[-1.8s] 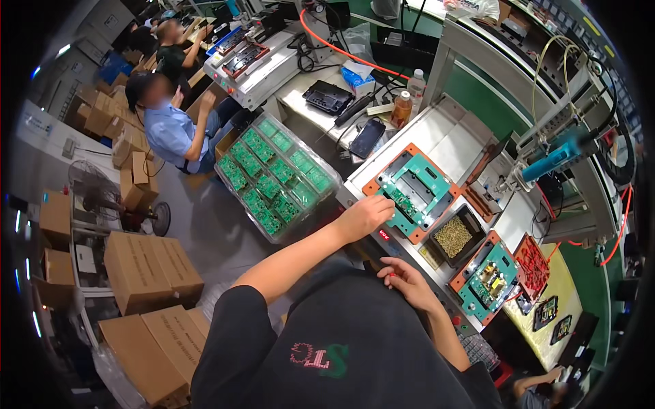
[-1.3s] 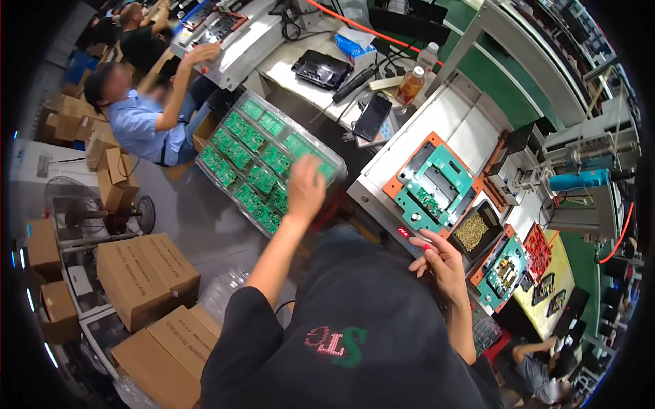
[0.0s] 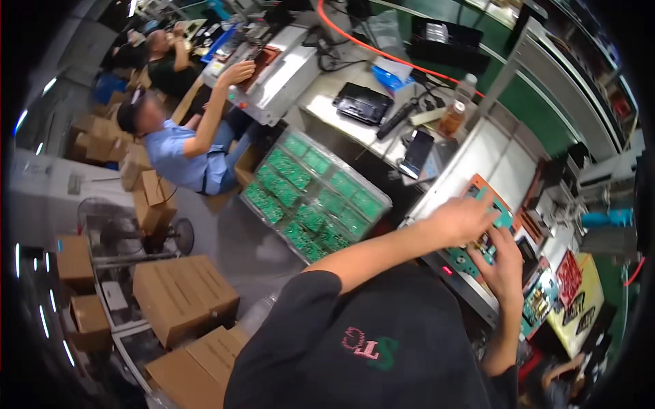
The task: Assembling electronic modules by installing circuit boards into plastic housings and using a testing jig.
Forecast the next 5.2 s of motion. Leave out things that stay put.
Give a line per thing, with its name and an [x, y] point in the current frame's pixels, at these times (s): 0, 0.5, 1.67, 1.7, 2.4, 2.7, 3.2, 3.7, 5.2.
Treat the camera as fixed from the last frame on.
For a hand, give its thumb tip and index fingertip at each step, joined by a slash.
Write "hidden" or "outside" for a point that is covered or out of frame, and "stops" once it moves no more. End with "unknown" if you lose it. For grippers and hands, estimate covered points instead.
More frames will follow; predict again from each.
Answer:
power circuit board with yellow transformer: [484, 241] [493, 229] [476, 249] [476, 249] [479, 228] [480, 226] [483, 228] [483, 228] [477, 224]
red wire lead: hidden hidden [492, 259] [493, 259] [487, 245] [489, 241] [494, 261] [498, 282] [489, 237]
left hand: [484, 231]/[486, 219] [470, 218]/[476, 202] [475, 248]/[482, 238] [477, 247]/[483, 237] [463, 232]/[469, 218] [464, 230]/[470, 217] [409, 235]/[414, 209] [408, 236]/[414, 209] [469, 228]/[474, 217]
right hand: [473, 250]/[483, 227] [494, 244]/[505, 232] [488, 261]/[502, 242] [484, 264]/[496, 245] [480, 244]/[491, 236] [481, 242]/[492, 234] [496, 277]/[496, 268] [492, 282]/[491, 274] [487, 241]/[495, 232]

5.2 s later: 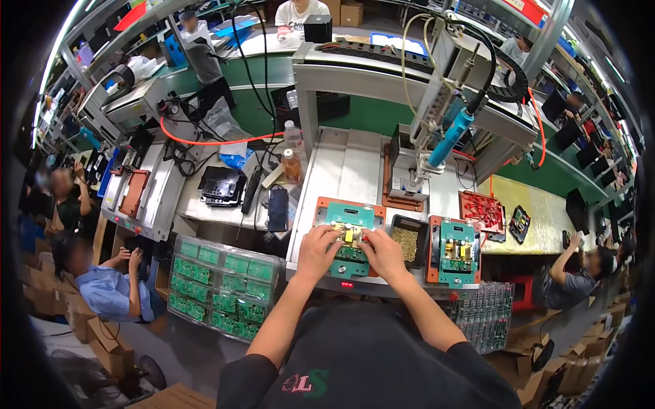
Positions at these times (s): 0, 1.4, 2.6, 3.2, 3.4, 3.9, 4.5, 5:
power circuit board with yellow transformer: [349, 236] [353, 177] stops
red wire lead: [364, 239] [397, 316] [469, 242] [470, 244] [472, 243] [470, 242] [483, 242] [483, 242]
left hand: [341, 243]/[338, 233] [287, 276]/[272, 267] [262, 280]/[260, 275] [256, 273]/[254, 268] [257, 273]/[255, 268] [261, 275]/[257, 270] [262, 275]/[259, 269] [257, 271]/[254, 264]
right hand: [365, 243]/[367, 232] [399, 319]/[396, 315] [474, 242]/[474, 242] [471, 246]/[474, 243] [472, 245]/[475, 242] [471, 246]/[473, 243] [451, 279]/[460, 287] [484, 271]/[486, 263]

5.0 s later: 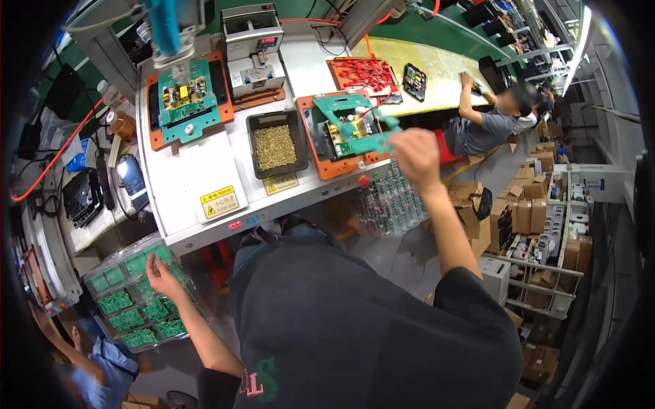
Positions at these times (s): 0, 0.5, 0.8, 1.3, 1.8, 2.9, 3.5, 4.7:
teal hinged jig lid: [355, 124] [330, 59] stops
assembled module in black housing: [348, 133] [348, 133] [343, 130] [385, 83] [453, 105] hidden hidden hidden
black plastic housing: [83, 196] [83, 196] [83, 196] [83, 196] [83, 196] [83, 196] [85, 200] [343, 125]
red wire lead: [372, 108] [358, 114] [366, 114] [379, 116] hidden hidden hidden hidden
left hand: [156, 259]/[150, 253] [188, 284]/[180, 280] [215, 280]/[206, 276] [211, 275]/[202, 269] [204, 279]/[199, 274] [104, 225]/[97, 216] [83, 202]/[82, 196] [344, 150]/[346, 138]
right hand: [389, 144]/[389, 134] [372, 100]/[368, 92] [339, 103]/[335, 102] [395, 88]/[397, 85] [451, 112]/[442, 116] [398, 188]/[396, 192] [343, 227]/[347, 226] [346, 235]/[343, 234]

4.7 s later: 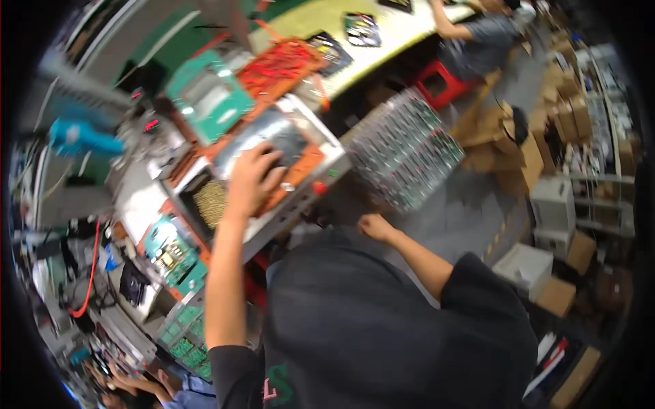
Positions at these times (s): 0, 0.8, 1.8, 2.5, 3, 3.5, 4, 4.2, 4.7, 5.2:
narrow green circuit board: hidden [449, 139] hidden [225, 267] [219, 279] [217, 295] [201, 297] [204, 289] [269, 204] [277, 169]
left hand: [280, 171]/[275, 157] [272, 181]/[268, 167] [173, 263]/[162, 261] [175, 294]/[175, 282] [164, 243]/[155, 255] [164, 277]/[165, 273] [169, 297]/[169, 284] [195, 290]/[196, 278] [250, 211]/[250, 209] [270, 189]/[265, 177]
right hand: [361, 225]/[359, 225] [437, 146]/[438, 141] [462, 148]/[466, 153] [230, 255]/[228, 248] [226, 268]/[223, 263] [225, 285]/[221, 279] [209, 286]/[206, 282] [212, 273]/[209, 269] [280, 187]/[279, 187] [302, 162]/[294, 156]

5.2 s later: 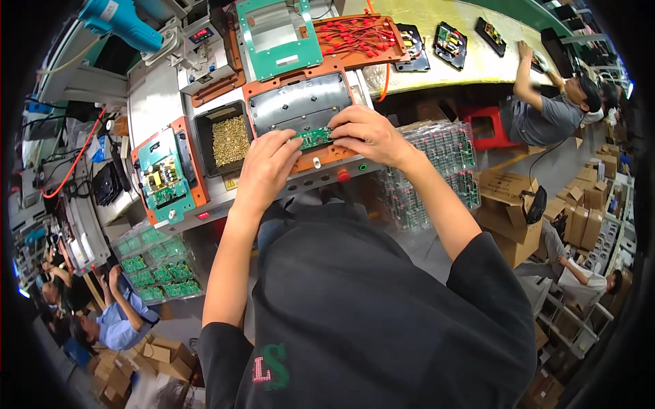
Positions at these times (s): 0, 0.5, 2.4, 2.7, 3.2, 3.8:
power circuit board with yellow transformer: hidden hidden [148, 264] [152, 230] [301, 113] [308, 116]
left hand: [296, 154]/[298, 140] [288, 158]/[286, 140] [148, 261]/[139, 259] [147, 244]/[151, 226] [296, 138]/[289, 116] [212, 159]/[201, 143]
right hand: [340, 142]/[336, 133] [338, 125]/[331, 107] [197, 254]/[187, 252] [175, 247]/[153, 224] [325, 126]/[319, 108] [358, 123]/[355, 103]

